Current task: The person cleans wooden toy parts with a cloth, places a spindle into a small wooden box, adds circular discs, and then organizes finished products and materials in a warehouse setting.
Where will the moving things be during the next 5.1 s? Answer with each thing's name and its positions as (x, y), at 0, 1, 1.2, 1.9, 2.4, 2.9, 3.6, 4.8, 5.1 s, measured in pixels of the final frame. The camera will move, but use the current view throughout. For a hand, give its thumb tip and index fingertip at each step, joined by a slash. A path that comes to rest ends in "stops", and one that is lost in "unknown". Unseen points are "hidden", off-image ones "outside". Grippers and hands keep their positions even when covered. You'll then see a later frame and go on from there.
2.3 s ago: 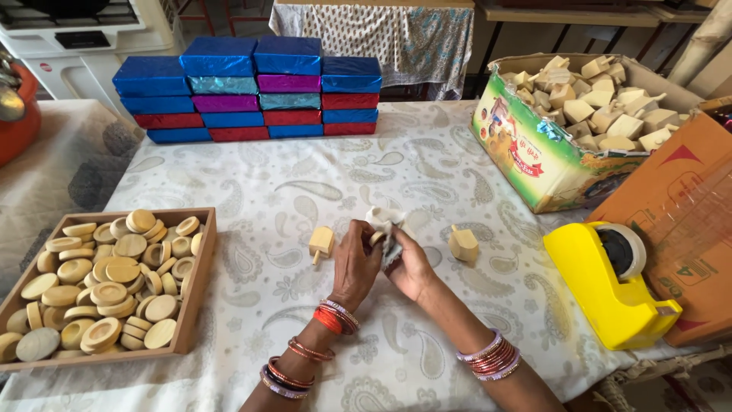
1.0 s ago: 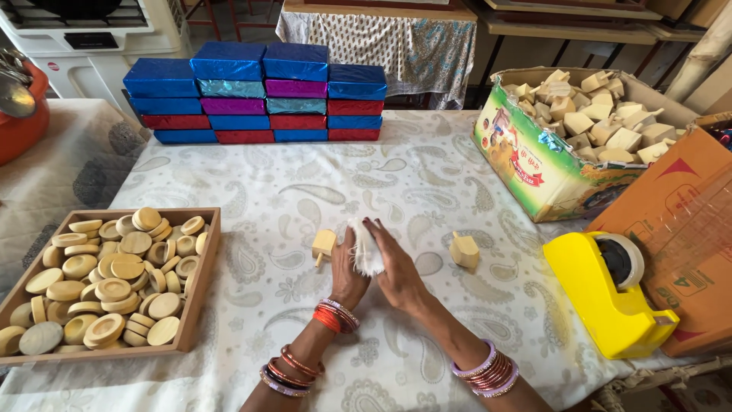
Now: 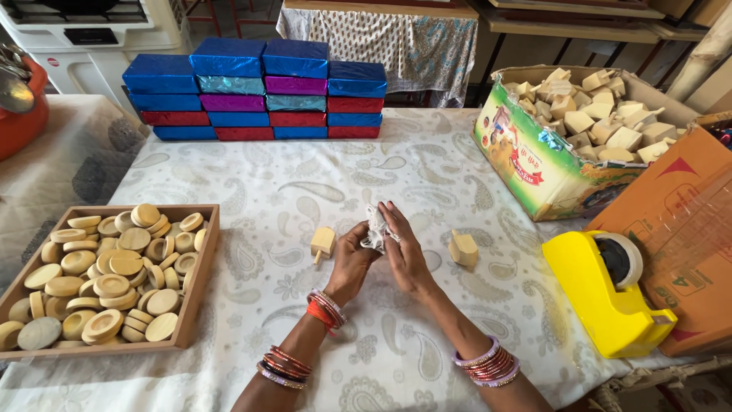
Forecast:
white cloth: (376, 228) (373, 237) (378, 240) (380, 235) (386, 232) (397, 229) (372, 245) (374, 263) (385, 259)
round wooden disc: hidden hidden hidden (372, 225) (359, 232) (373, 232) (362, 229) (356, 226) (367, 234)
left hand: (380, 249)/(383, 221) (363, 225)/(377, 228) (366, 226)/(370, 228) (364, 227)/(370, 221) (352, 224)/(363, 220) (375, 239)/(378, 223) (359, 235)/(361, 229) (350, 225)/(360, 230) (355, 232)/(363, 236)
right hand: (385, 232)/(383, 204) (394, 234)/(391, 221) (390, 241)/(381, 224) (394, 241)/(381, 230) (404, 219)/(391, 214) (405, 227)/(403, 216) (383, 259)/(368, 226) (384, 255)/(367, 226) (392, 258)/(374, 218)

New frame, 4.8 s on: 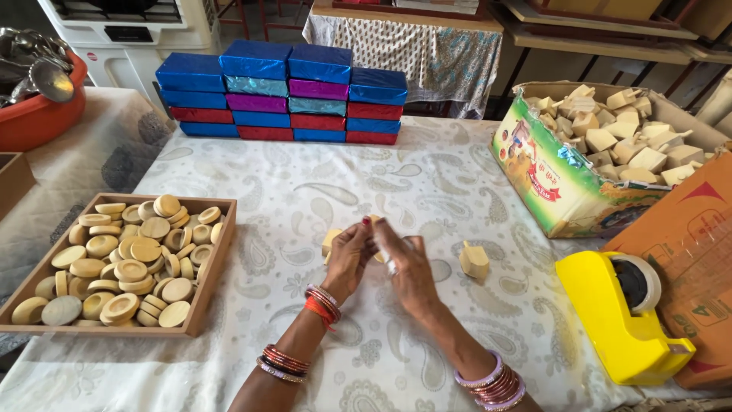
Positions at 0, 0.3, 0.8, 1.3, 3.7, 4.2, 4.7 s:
white cloth: (388, 260) (398, 257) (461, 213) (516, 236) (519, 244) stops
wooden spinning top: (474, 262) (474, 262) (474, 262) (474, 262) (519, 314) (510, 297) (499, 276)
round wooden disc: (373, 222) (382, 232) (402, 278) hidden (389, 274) stops
left hand: (365, 222)/(374, 228) (368, 230)/(376, 234) (411, 281)/(412, 259) (409, 291)/(410, 276) (520, 331)/(520, 286) (371, 266)/(372, 237) (400, 241)/(380, 201)
right hand: (395, 254)/(381, 224) (404, 257)/(389, 217) (472, 232)/(462, 199) (496, 253)/(506, 240) unknown

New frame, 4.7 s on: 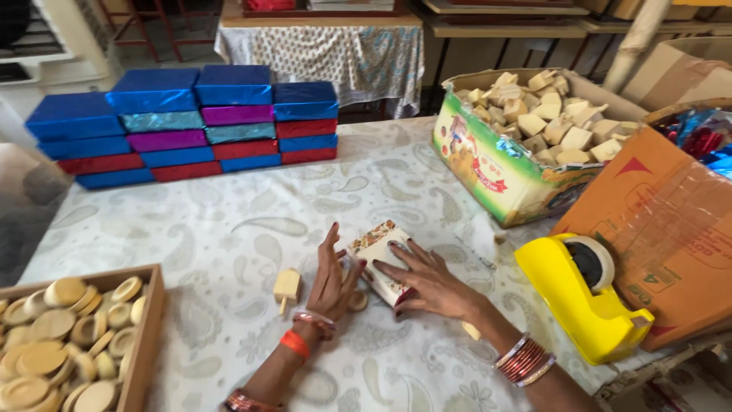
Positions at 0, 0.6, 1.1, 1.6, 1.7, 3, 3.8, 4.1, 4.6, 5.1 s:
small white box base: (387, 270) (382, 258) (379, 244) (372, 252) (373, 252) (381, 250) (376, 248) (376, 248) (372, 246) (276, 194)
printed box lid with pink sides: (388, 261) (383, 252) (384, 239) (384, 241) (384, 241) (470, 179) (545, 207) (542, 207) (543, 216) (539, 217)
left hand: (364, 263)/(335, 224) (360, 260)/(337, 229) (372, 274)/(345, 232) (381, 292)/(379, 260) (375, 290)/(382, 257) (376, 287)/(373, 275) (372, 283)/(369, 272) (370, 283)/(368, 272) (374, 280)/(369, 271) (292, 230)/(280, 220)
right hand: (401, 318)/(378, 262) (390, 308)/(388, 247) (392, 284)/(399, 236) (394, 282)/(403, 237) (394, 283)/(402, 238) (497, 195)/(485, 163) (520, 228)/(510, 219) (518, 228)/(509, 220) (516, 238)/(516, 238) (344, 313)/(323, 272)

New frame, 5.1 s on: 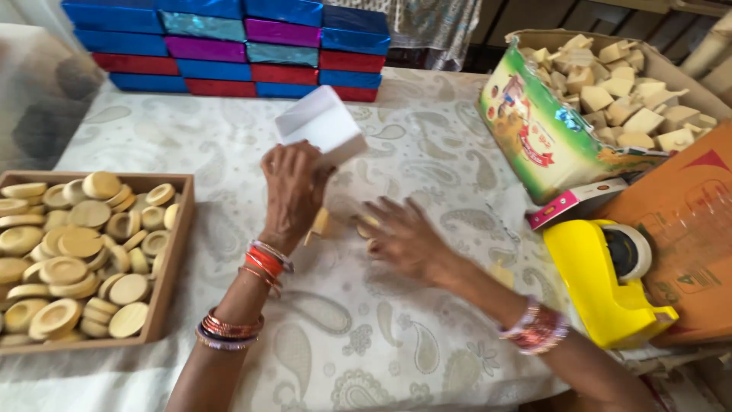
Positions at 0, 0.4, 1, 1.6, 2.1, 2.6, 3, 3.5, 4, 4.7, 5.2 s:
wooden spinning top: (320, 222) (376, 221) (455, 220) (396, 211) (364, 227) (359, 226) stops
wooden spinning top: (501, 276) (501, 276) (501, 276) (501, 276) (501, 276) (501, 276) (501, 276) (501, 276) (521, 281) (472, 293) (380, 260)
small white box base: (321, 128) (291, 147) (386, 251) (378, 248) stops
left hand: (333, 169)/(322, 157) (305, 168)/(289, 158) (394, 284)/(381, 272) (351, 204)/(350, 195) (345, 206)/(344, 206) (341, 204)/(339, 206) (340, 204)/(334, 208) (341, 212)/(336, 205) (334, 207)/(331, 196) (342, 207)/(340, 202) (346, 208)/(341, 209)
right hand: (370, 262)/(355, 218) (311, 240)/(317, 227) (449, 226)/(451, 203) (395, 232)/(398, 199) (375, 243)/(358, 214) (370, 240)/(372, 225) (362, 244)/(367, 228) (491, 238)/(488, 208) (540, 288)/(498, 257) (482, 314)/(466, 274) (391, 267)/(379, 240)

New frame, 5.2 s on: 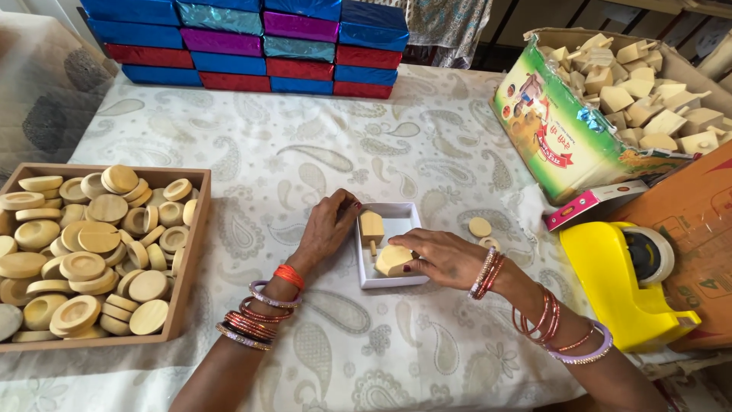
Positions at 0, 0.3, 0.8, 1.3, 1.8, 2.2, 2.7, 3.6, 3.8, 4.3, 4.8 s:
round wooden disc: (488, 245) (488, 245) (488, 245) (488, 245) (488, 245) (488, 245) (488, 245) (404, 247) stops
round wooden disc: (479, 227) (479, 227) (479, 227) (475, 226) (412, 221) (396, 228) (401, 232) stops
right hand: (405, 266)/(392, 239) (403, 270)/(381, 249) (419, 263)/(384, 239) (477, 236)/(471, 212) (408, 236)/(414, 212) (393, 243)/(396, 220) (491, 234)/(489, 219) (411, 259)/(415, 241) (419, 247)/(419, 235) (413, 250)/(400, 246) (415, 260)/(403, 241)

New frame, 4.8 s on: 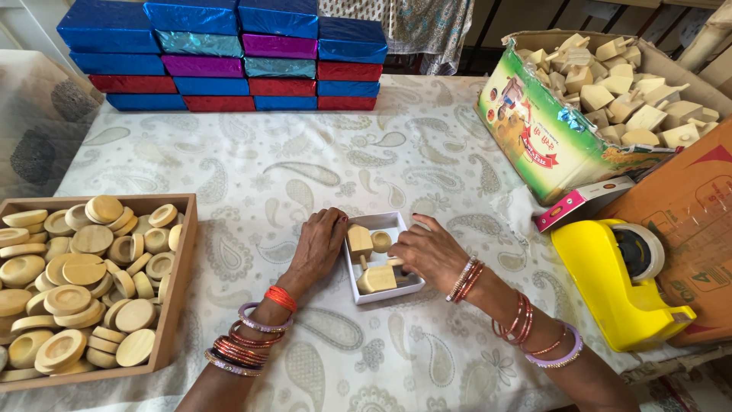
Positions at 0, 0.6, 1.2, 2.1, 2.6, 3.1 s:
round wooden disc: (396, 261) (404, 263) (414, 265) stops
left hand: (344, 221)/(342, 221) (344, 222)/(343, 221) (347, 220)/(346, 219) (366, 218)/(350, 195) (375, 231)/(347, 206) (222, 255)/(203, 207)
right hand: (405, 269)/(392, 251) (408, 263)/(393, 260) (405, 242)/(402, 221) (430, 232)/(432, 205) (436, 224)/(418, 212) (467, 208)/(452, 200)

